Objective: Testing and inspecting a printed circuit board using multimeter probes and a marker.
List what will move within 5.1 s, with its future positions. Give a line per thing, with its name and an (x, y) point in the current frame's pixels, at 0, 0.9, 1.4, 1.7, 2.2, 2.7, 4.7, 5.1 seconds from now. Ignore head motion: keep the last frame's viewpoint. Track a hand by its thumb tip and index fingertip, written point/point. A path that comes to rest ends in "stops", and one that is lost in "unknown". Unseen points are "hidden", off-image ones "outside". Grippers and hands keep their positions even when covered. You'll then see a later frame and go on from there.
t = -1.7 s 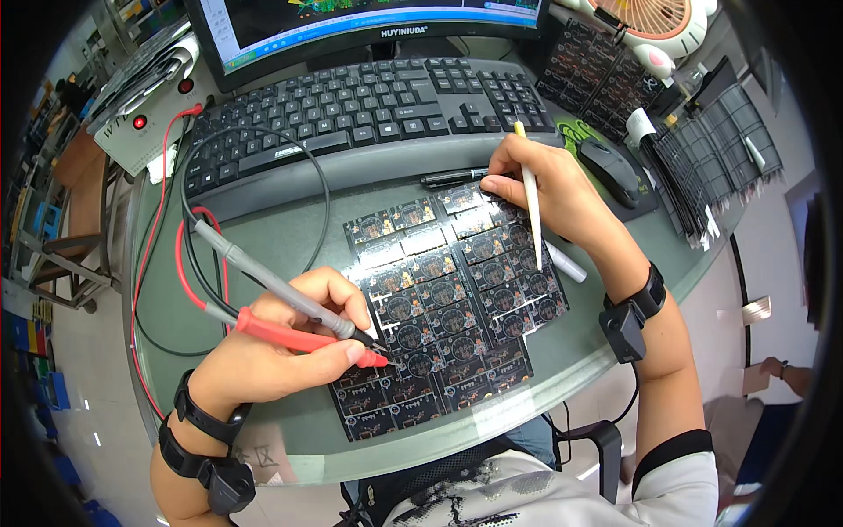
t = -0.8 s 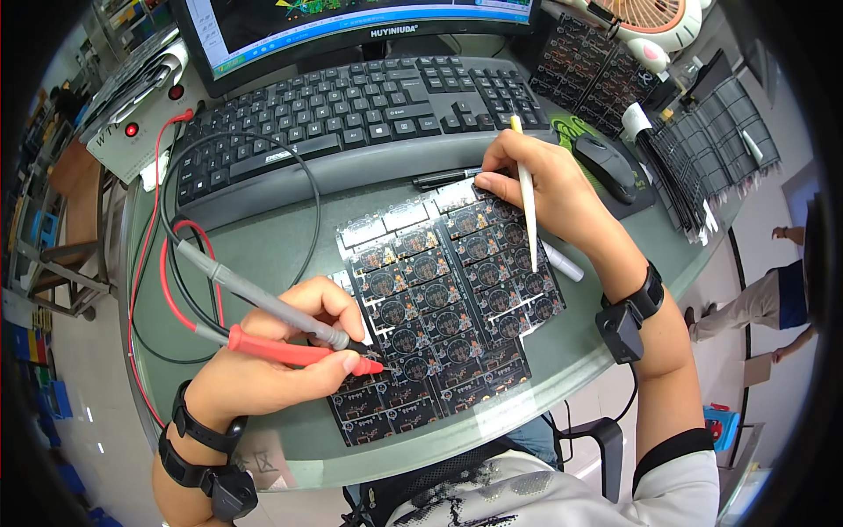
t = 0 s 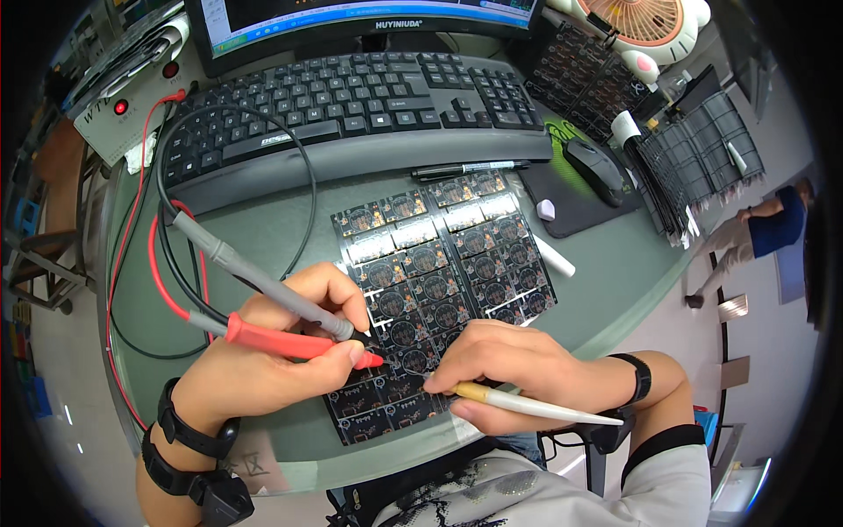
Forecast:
red multimeter probe: (298, 345) (298, 341) (298, 340) (302, 337) (304, 333) (240, 322) (216, 318) (235, 246)
gray multimeter probe: (267, 283) (268, 278) (268, 277) (276, 274) (280, 278) (190, 236) (197, 286) (227, 210)
white craft knife with yellow collar: (527, 404) (517, 413) (515, 417) (543, 389) (522, 165) (537, 192) (634, 87) (683, 173)
black circuit board panel: (582, 79) (582, 79) (582, 79) (582, 79) (582, 79) (582, 79) (595, 61) (649, 157)
left hand: (361, 359)/(350, 330) (366, 344)/(353, 324) (364, 344)/(354, 325) (359, 342)/(352, 321) (358, 338)/(353, 326) (252, 261)/(308, 265) (196, 250)/(252, 257) (236, 184)/(282, 203)
right hand: (459, 407)/(443, 384) (436, 402)/(456, 387) (437, 402)/(458, 390) (460, 384)/(473, 359) (499, 133)/(496, 122) (495, 170)/(511, 152) (640, 60)/(638, 60) (689, 160)/(686, 161)

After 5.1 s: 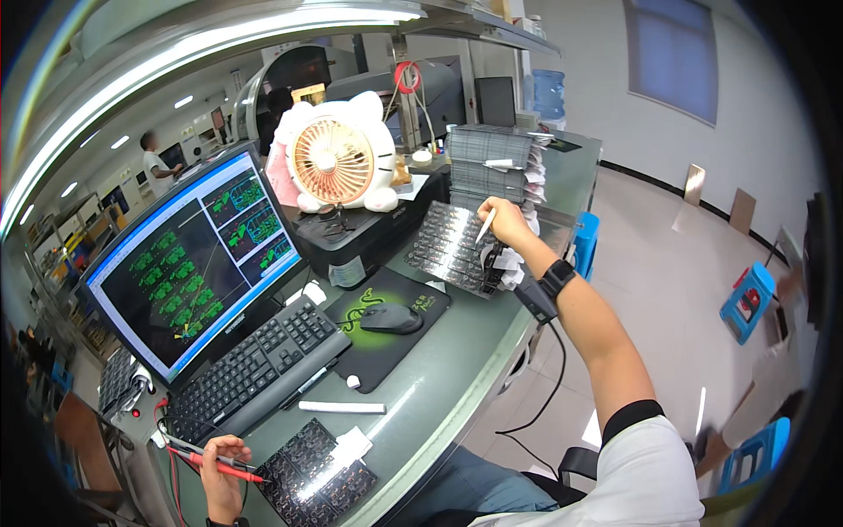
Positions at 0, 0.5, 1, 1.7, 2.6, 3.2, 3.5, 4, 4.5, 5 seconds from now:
red multimeter probe: (221, 466) (225, 477) (255, 466) (296, 468) (302, 468) (304, 467) (304, 467) (308, 464) (284, 460) (240, 445)
gray multimeter probe: (211, 453) (209, 462) (231, 446) (269, 457) (280, 457) (281, 456) (281, 456) (288, 453) (259, 448) (217, 433)
white craft knife with yellow collar: (486, 224) (465, 290) (384, 327) (364, 378) (331, 323) (325, 328) (329, 311) (334, 328) (349, 342) (340, 430)
left hand: (208, 443)/(232, 444) (209, 449)/(235, 453) (239, 436)/(272, 452) (311, 459)/(317, 455) (315, 461)/(319, 453) (316, 461)/(321, 453) (316, 460)/(321, 452) (319, 458)/(325, 451) (295, 448)/(301, 449) (223, 427)/(247, 424)
right hand: (481, 211)/(482, 212) (460, 294)/(465, 275) (351, 320)/(348, 307) (319, 364)/(323, 364) (304, 313)/(305, 311) (300, 322)/(304, 319) (309, 298)/(314, 296) (306, 317)/(310, 315) (320, 335)/(321, 330) (331, 452)/(304, 422)

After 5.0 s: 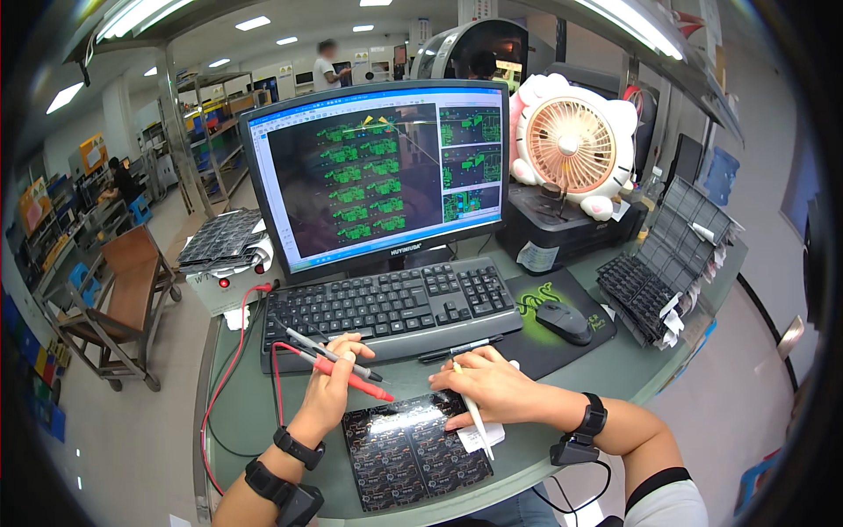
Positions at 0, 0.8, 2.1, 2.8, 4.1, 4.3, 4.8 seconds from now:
red multimeter probe: (350, 378) (337, 367) (343, 406) (398, 453) (364, 442) (364, 426) (355, 430)
gray multimeter probe: (329, 354) (317, 345) (325, 382) (447, 396) (483, 401) (481, 403) (483, 408)
white craft knife with yellow collar: (473, 410) (484, 371) (525, 400) (494, 391) (512, 413) (509, 418) (502, 423)
black circuit board panel: (415, 451) (415, 451) (406, 357) (435, 465) (433, 456) stops
white tube-shaped marker: (490, 386) (491, 384) hidden (472, 369) stops
left hand: (345, 352)/(368, 359) (329, 340)/(352, 349) (316, 364)/(355, 401) (422, 437)/(406, 464) (374, 412)/(393, 454) (369, 403)/(395, 437) (389, 430)/(378, 422)
right hand: (449, 427)/(438, 385) (456, 392)/(451, 356) (484, 355)/(469, 355) (428, 399)/(438, 398) (459, 418)/(466, 411) (457, 424)/(463, 414) (454, 426)/(465, 414)

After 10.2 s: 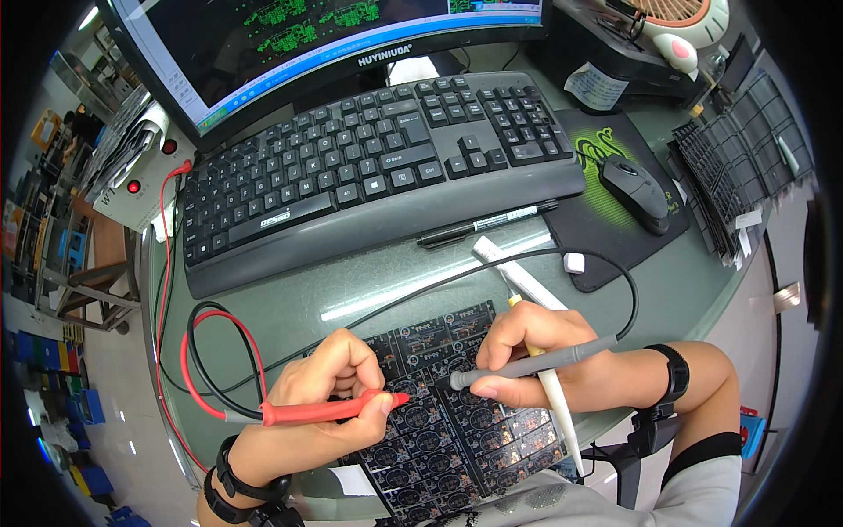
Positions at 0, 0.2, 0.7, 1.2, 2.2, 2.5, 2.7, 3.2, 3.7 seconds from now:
red multimeter probe: (333, 410) (332, 413) (330, 405) (306, 371) (194, 348) (198, 344) (200, 346) (262, 328) (254, 350)
gray multimeter probe: (535, 362) (533, 371) (526, 387) (278, 337) (160, 344) (171, 333) (173, 334) (247, 302) (243, 325)
white craft knife with yellow collar: (552, 387) (549, 394) (542, 405) (483, 417) (524, 338) (698, 213) (704, 200) (554, 444) (630, 264)
black circuit board panel: (449, 411) (449, 411) (449, 411) (449, 411) (383, 266) (700, 67) (720, 151) (715, 181) (715, 181)
left hand: (390, 403)/(365, 384) (389, 405)/(363, 387) (386, 399)/(365, 382) (356, 370)/(361, 369) (180, 308)/(215, 298) (189, 305)/(227, 295) (194, 306)/(232, 300) (270, 293)/(318, 313) (259, 310)/(307, 338)
right hand: (478, 397)/(500, 366) (476, 399)/(497, 372) (467, 411)/(489, 385) (414, 393)/(389, 336) (448, 336)/(402, 274) (711, 164)/(725, 120) (706, 182)/(714, 157) (518, 443)/(516, 406) (563, 228)/(549, 197)

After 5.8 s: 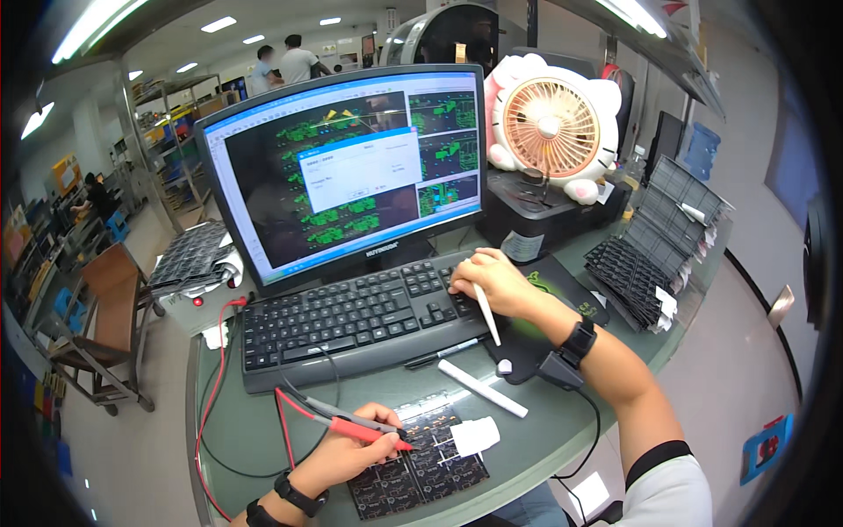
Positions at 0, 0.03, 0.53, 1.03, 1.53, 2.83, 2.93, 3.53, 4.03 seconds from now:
red multimeter probe: (367, 433) (367, 434) (369, 432) (322, 404) (320, 422) (338, 426) (339, 426) (339, 422) (332, 420)
gray multimeter probe: (346, 415) (347, 417) (353, 414) (304, 383) (305, 399) (330, 401) (331, 401) (332, 397) (326, 395)
white craft knife with yellow collar: (485, 308) (484, 306) (506, 312) (467, 415) (463, 411) (489, 426) stops
left hand: (391, 435)/(392, 426) (393, 436)/(394, 427) (397, 435)/(399, 426) (320, 382)/(343, 378) (316, 397)/(358, 405) (351, 403)/(365, 432) (350, 402)/(365, 432) (350, 396)/(367, 428) (343, 396)/(360, 426)
right hand: (457, 288)/(459, 285) (459, 282)/(461, 280) (489, 292)/(494, 287) (449, 439)/(436, 391) (450, 435)/(432, 395) (477, 439)/(462, 428) (476, 439)/(463, 429) (477, 427)/(468, 426) (468, 426)/(461, 421)

